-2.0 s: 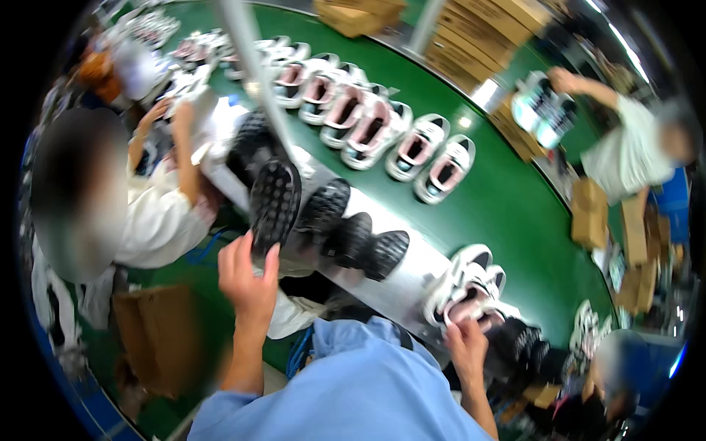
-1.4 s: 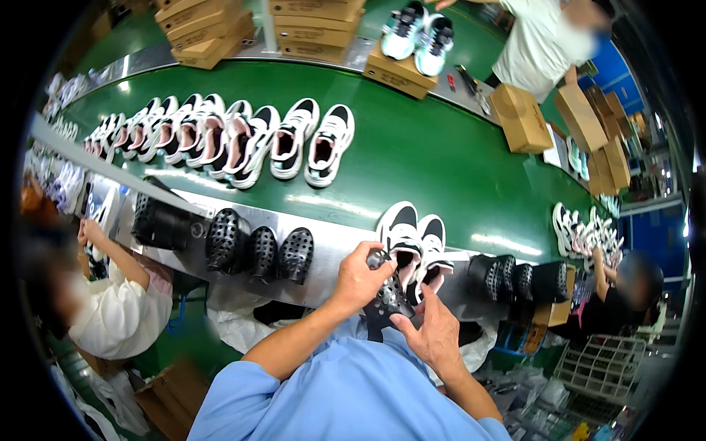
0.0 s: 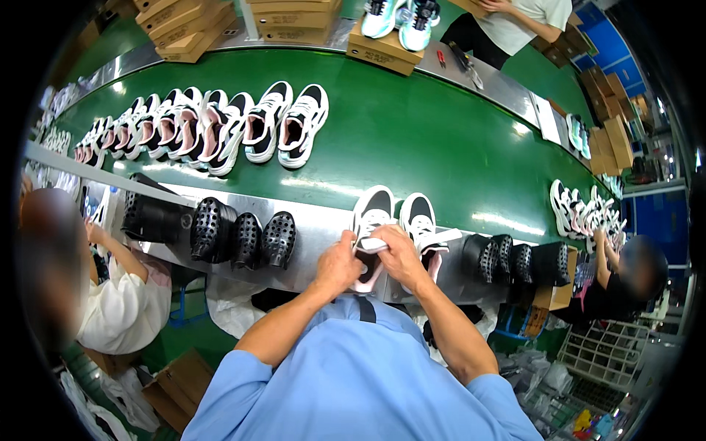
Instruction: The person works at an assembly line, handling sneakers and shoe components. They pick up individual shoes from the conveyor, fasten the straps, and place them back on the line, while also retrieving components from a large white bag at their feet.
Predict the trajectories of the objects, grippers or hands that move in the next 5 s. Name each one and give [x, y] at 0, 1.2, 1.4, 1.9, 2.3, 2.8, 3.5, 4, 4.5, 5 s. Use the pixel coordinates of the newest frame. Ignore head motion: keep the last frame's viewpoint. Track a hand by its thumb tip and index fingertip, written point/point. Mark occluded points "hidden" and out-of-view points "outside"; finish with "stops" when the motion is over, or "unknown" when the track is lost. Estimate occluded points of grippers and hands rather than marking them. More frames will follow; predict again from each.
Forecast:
white and black sneaker with pink lining: [372, 229] [371, 243] [373, 242] [371, 254] [371, 270] [364, 234] [364, 223] [373, 227] stops
left hand: [356, 260]/[350, 241] [353, 281]/[338, 258] [345, 272]/[336, 241] [337, 252]/[360, 217] [344, 258]/[375, 229] [342, 271]/[332, 255] [358, 259]/[360, 253] [412, 264]/[405, 249] [414, 263]/[416, 251] [411, 265]/[411, 258]
right hand: [379, 252]/[372, 241] [382, 239]/[384, 240] [385, 245]/[385, 244] [381, 263]/[386, 260] [372, 269]/[387, 266] [375, 267]/[387, 261] [362, 260]/[370, 259] [442, 254]/[453, 240] [429, 262]/[431, 242] [405, 259]/[415, 259]

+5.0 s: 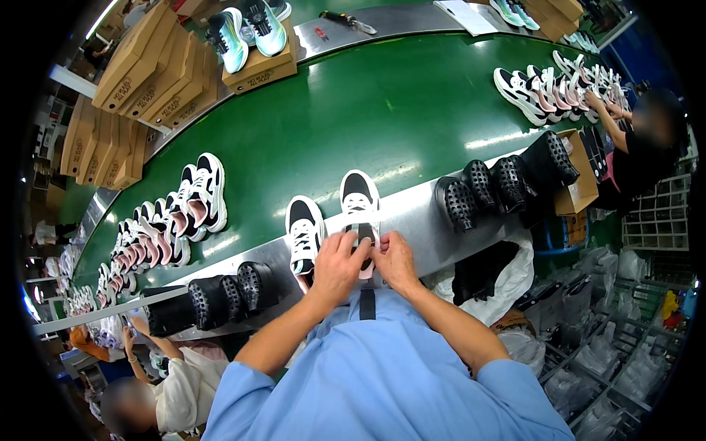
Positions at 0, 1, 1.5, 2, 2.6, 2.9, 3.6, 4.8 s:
white and black sneaker with pink lining: [304, 237] [304, 237] [304, 237] [304, 237] [304, 237] [302, 245] [287, 249] hidden
white and black sneaker with pink lining: [361, 216] [357, 222] [357, 229] [357, 224] [349, 219] [343, 228] [296, 244] hidden
large white woven bag: [267, 349] [267, 349] [267, 349] [267, 349] [267, 349] [267, 349] [267, 349] [291, 336]
left hand: [364, 259]/[361, 252] [355, 246]/[348, 255] [345, 246]/[347, 257] [350, 245]/[347, 256] [343, 249]/[339, 243] [322, 297]/[318, 287] [337, 353]/[338, 351] [336, 325]/[332, 322]
right hand: [370, 250]/[382, 243] [378, 220]/[372, 230] [368, 237]/[374, 245] [364, 248]/[365, 254] [361, 250]/[361, 239] [367, 253]/[371, 232] [340, 257]/[330, 245] [339, 311]/[338, 307]

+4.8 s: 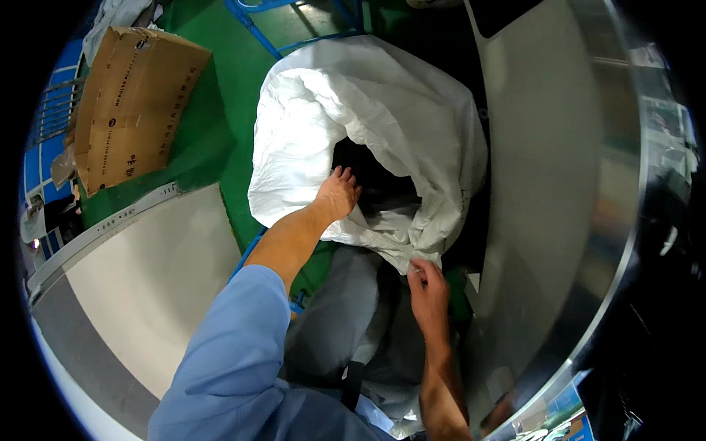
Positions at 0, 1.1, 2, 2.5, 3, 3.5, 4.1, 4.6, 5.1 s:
large white woven bag: [370, 149] [348, 150] stops
stack of black perforated shoe inserts: hidden [364, 184] [351, 177] [350, 178] [355, 305] outside outside outside outside
left hand: [351, 201]/[354, 188] [359, 160]/[350, 165] [337, 196]/[342, 191] [332, 216]/[343, 207] [325, 272]/[342, 250] [372, 411]/[399, 378] outside/[528, 417] [513, 431]/[559, 420] [594, 439]/[572, 413]
right hand: [406, 271]/[410, 260] [392, 157]/[390, 169] [373, 189]/[382, 182] [367, 214]/[393, 189] [421, 408]/[470, 261] outside outside/[573, 440] outside outside

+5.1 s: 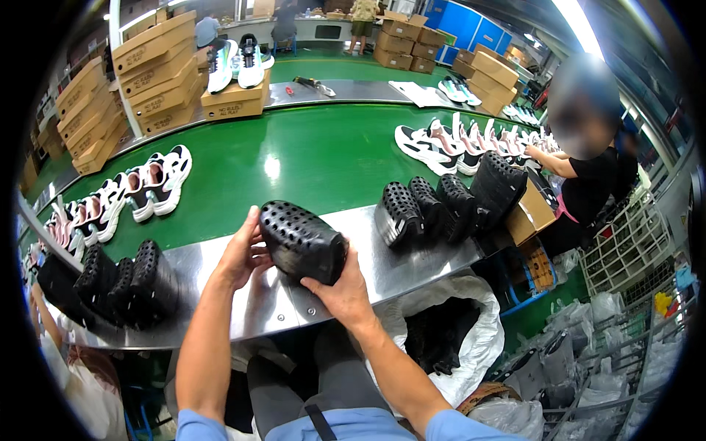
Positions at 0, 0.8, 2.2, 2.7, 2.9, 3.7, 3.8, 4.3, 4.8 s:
large white woven bag: [206, 408] [206, 408] [206, 408] [206, 408] [206, 408] [206, 408] [206, 408] [222, 405] [217, 414]
stack of black perforated shoe inserts: [301, 243] [506, 149] [465, 150] [453, 163] [446, 170] hidden hidden hidden hidden
left hand: [251, 204]/[279, 227] [489, 129]/[492, 155] [411, 272]/[408, 279] [305, 375]/[306, 376] [295, 378]/[297, 378] [235, 409]/[238, 407] [228, 406]/[233, 407] [275, 420]/[275, 419] outside
right hand: [300, 282]/[338, 232] [486, 207]/[523, 195] [479, 292]/[484, 288] [503, 202]/[507, 189] [491, 200]/[499, 187] [245, 387]/[247, 385] [241, 387]/[242, 387] [278, 371]/[275, 368] [249, 395]/[240, 391]

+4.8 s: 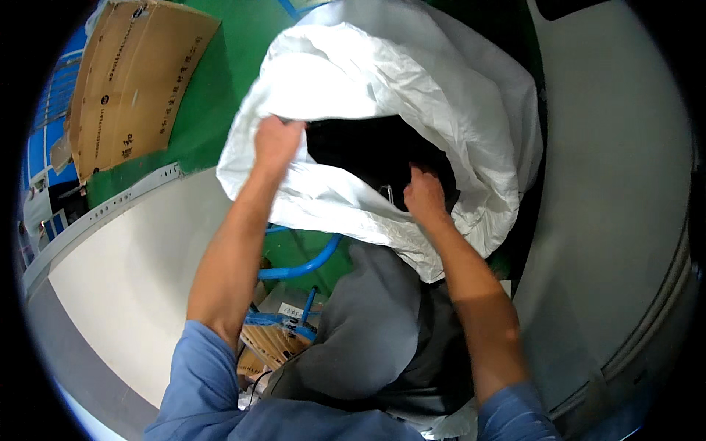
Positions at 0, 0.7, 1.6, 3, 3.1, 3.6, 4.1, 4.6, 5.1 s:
large white woven bag: [375, 138] [351, 142] [382, 123] [386, 117] [377, 117] [381, 123] [379, 124] [376, 114] [376, 114]
stack of black perforated shoe inserts: hidden hidden hidden hidden hidden hidden [332, 128] [316, 144] [350, 126]
left hand: [303, 120]/[290, 126] [312, 107]/[298, 105] [340, 65]/[327, 66] [342, 133]/[340, 133] [308, 159]/[311, 157] [289, 133]/[290, 140] [299, 115]/[298, 119] [302, 111]/[310, 114] [333, 106]/[336, 97]
right hand: [406, 186]/[412, 165] [400, 50]/[409, 38] [391, 94]/[383, 59] [429, 135]/[449, 114] [408, 135]/[426, 106] [351, 147]/[358, 131] [342, 98]/[353, 93] [338, 143]/[338, 131] [366, 149]/[367, 122]

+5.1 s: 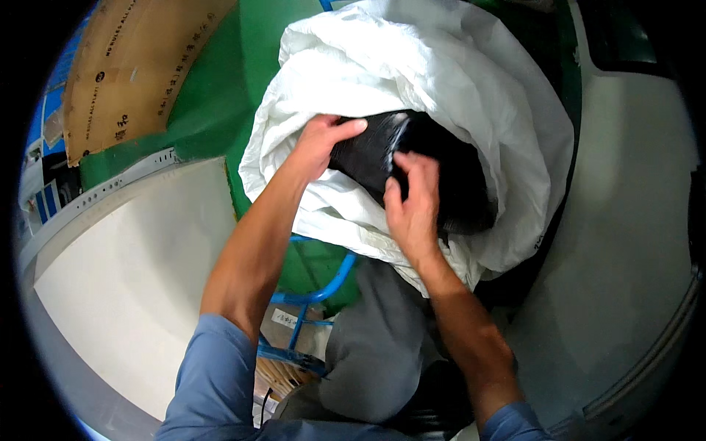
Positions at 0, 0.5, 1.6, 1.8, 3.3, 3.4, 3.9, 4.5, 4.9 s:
stack of black perforated shoe inserts: hidden hidden [339, 194] [344, 205] [339, 200] [337, 199] [340, 213] hidden hidden
stack of black perforated shoe inserts: [373, 147] [351, 135] hidden hidden hidden hidden hidden hidden hidden
left hand: [360, 124]/[360, 110] [364, 184]/[360, 182] [311, 173]/[315, 193] [326, 182]/[322, 199] [320, 203]/[320, 193] [321, 198]/[318, 185] [305, 243]/[307, 177] unknown
right hand: [392, 180]/[398, 152] [380, 217]/[378, 197] [362, 219]/[364, 215] [365, 228]/[365, 222] [366, 202]/[371, 191] [359, 184]/[370, 182] [389, 181]/[386, 174] unknown

